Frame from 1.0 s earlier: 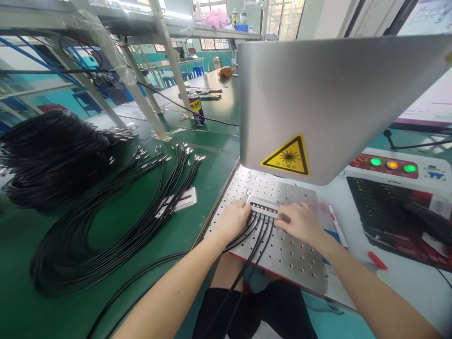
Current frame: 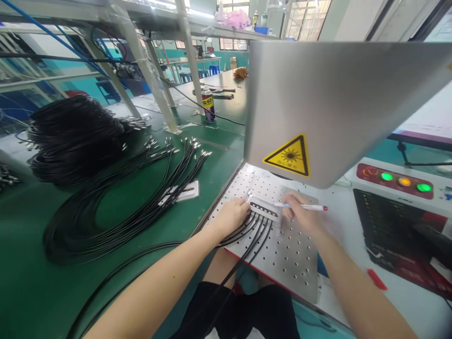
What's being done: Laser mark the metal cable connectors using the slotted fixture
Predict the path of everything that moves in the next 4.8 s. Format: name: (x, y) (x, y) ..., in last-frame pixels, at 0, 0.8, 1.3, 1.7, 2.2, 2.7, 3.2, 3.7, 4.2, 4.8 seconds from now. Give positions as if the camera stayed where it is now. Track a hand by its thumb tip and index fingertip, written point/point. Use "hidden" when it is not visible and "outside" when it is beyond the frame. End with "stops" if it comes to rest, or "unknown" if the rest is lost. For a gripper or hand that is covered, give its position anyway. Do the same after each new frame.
white and red marker pen: (300, 206) (273, 201) (295, 207) (299, 209) (329, 232) (359, 255) stops
left hand: (247, 211)/(247, 211) (248, 210)/(247, 212) (248, 211)/(248, 211) (248, 210)/(248, 211) (245, 210)/(249, 199) (246, 211)/(248, 200) (229, 193)/(225, 181) (226, 191)/(224, 182) (219, 188)/(224, 183) (218, 188)/(225, 183)
right hand: (286, 196)/(285, 205) (259, 200)/(265, 208) (277, 204)/(289, 215) (281, 205)/(291, 217) (319, 229)/(309, 218) (278, 222)/(277, 207) (337, 241)/(331, 231) (340, 242)/(332, 235) (339, 244)/(329, 239) (339, 245)/(328, 239)

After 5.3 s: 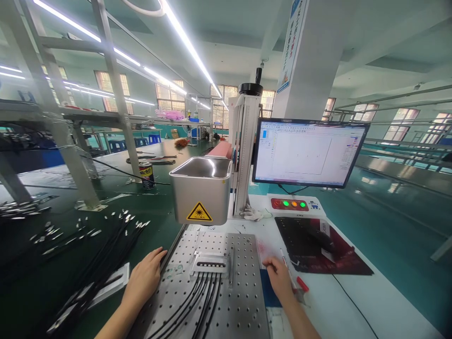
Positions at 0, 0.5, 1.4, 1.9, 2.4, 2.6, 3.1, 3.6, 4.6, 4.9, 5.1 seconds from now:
slotted metal fixture: (211, 264) (211, 264) (215, 249) (204, 270) (203, 271) (207, 265) stops
bunch of black cables with metal connectors: (197, 305) (197, 305) (176, 331) (174, 328) (179, 322) (189, 317) (192, 313) (196, 309) stops
left hand: (156, 262)/(165, 252) (187, 275)/(191, 260) (206, 253)/(212, 239) (189, 270)/(190, 264) (182, 281)/(188, 279) (189, 275)/(194, 274) (191, 275)/(196, 272) (171, 265)/(175, 257) (159, 265)/(162, 261) stops
right hand: (270, 266)/(263, 266) (247, 266)/(245, 253) (213, 250)/(213, 223) (217, 283)/(216, 279) (214, 281)/(216, 280) (220, 271)/(220, 272) (223, 270)/(223, 272) (260, 266)/(254, 259) (270, 263)/(263, 259) stops

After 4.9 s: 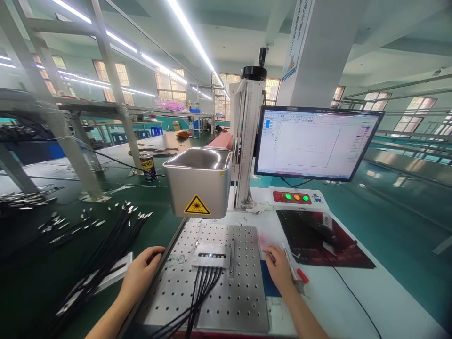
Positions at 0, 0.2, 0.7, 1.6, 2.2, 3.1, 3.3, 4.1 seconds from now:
slotted metal fixture: (211, 255) (211, 255) (211, 255) (212, 255) (144, 303) outside outside outside
bunch of black cables with metal connectors: (198, 296) (198, 296) (198, 296) (194, 305) outside hidden hidden outside
left hand: (160, 254)/(164, 251) (161, 254)/(164, 252) (161, 254)/(164, 252) (204, 265)/(194, 262) (115, 305)/(125, 295) outside outside outside
right hand: (270, 255)/(264, 253) (269, 255)/(263, 254) (269, 255)/(263, 255) (227, 266)/(223, 251) (158, 329)/(164, 286) outside outside outside

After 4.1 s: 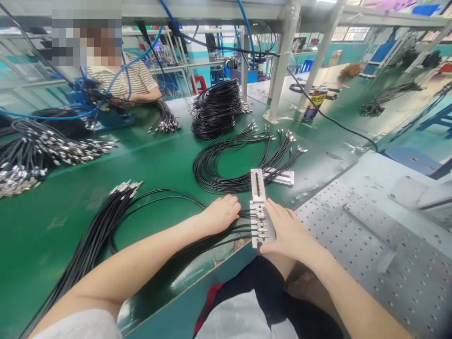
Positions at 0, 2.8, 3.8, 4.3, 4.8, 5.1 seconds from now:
slotted metal fixture: (261, 222) (262, 215) (289, 225) (327, 233) (320, 225) (320, 223)
bunch of black cables with metal connectors: (215, 228) outside hidden hidden hidden hidden
left hand: (238, 215)/(234, 214) outside (281, 188)/(274, 168) (318, 199)/(325, 186) (281, 178)/(284, 168) (256, 190)/(254, 185)
right hand: (264, 248)/(263, 203) (269, 232)/(265, 204) (302, 248)/(294, 242) (344, 249)/(333, 235) (338, 243)/(325, 227) (333, 238)/(324, 225)

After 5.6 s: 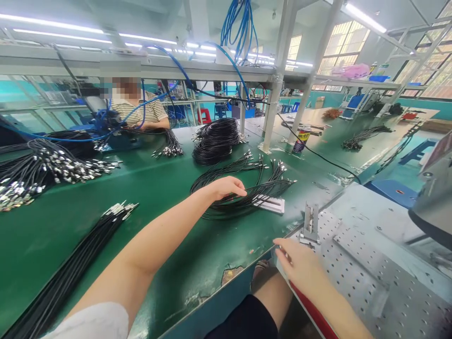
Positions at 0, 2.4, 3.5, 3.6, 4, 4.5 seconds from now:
bunch of black cables with metal connectors: (233, 196) (145, 68) (203, 273) (200, 273) (201, 285) (236, 275)
left hand: (247, 195)/(242, 194) (217, 215)/(217, 204) (224, 166)/(227, 170) (223, 160)/(225, 163) (220, 161)/(218, 161) (294, 224)/(279, 229)
right hand: (281, 249)/(272, 245) (176, 29)/(150, 47) unknown

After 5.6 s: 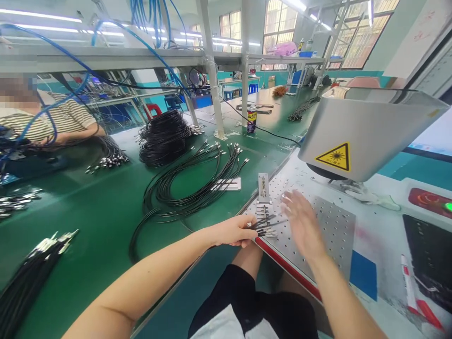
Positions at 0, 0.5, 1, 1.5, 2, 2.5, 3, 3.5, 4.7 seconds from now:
bunch of black cables with metal connectors: (247, 229) (258, 224) (259, 225) (250, 225) (254, 222) (253, 225) (246, 226) (247, 226) (254, 224)
left hand: (260, 235)/(255, 233) (266, 233)/(259, 231) (267, 228)/(258, 230) (267, 224)/(260, 233) (256, 225)/(257, 220) (252, 219)/(250, 223) (249, 206)/(248, 210) (252, 207)/(252, 209) (256, 216)/(254, 220)
right hand: (295, 207)/(290, 192) (282, 209)/(272, 204) (276, 216)/(276, 196) (268, 218)/(267, 198) (273, 209)/(267, 208) (269, 234)/(265, 210) (275, 226)/(273, 206) (282, 216)/(268, 208) (288, 218)/(273, 206)

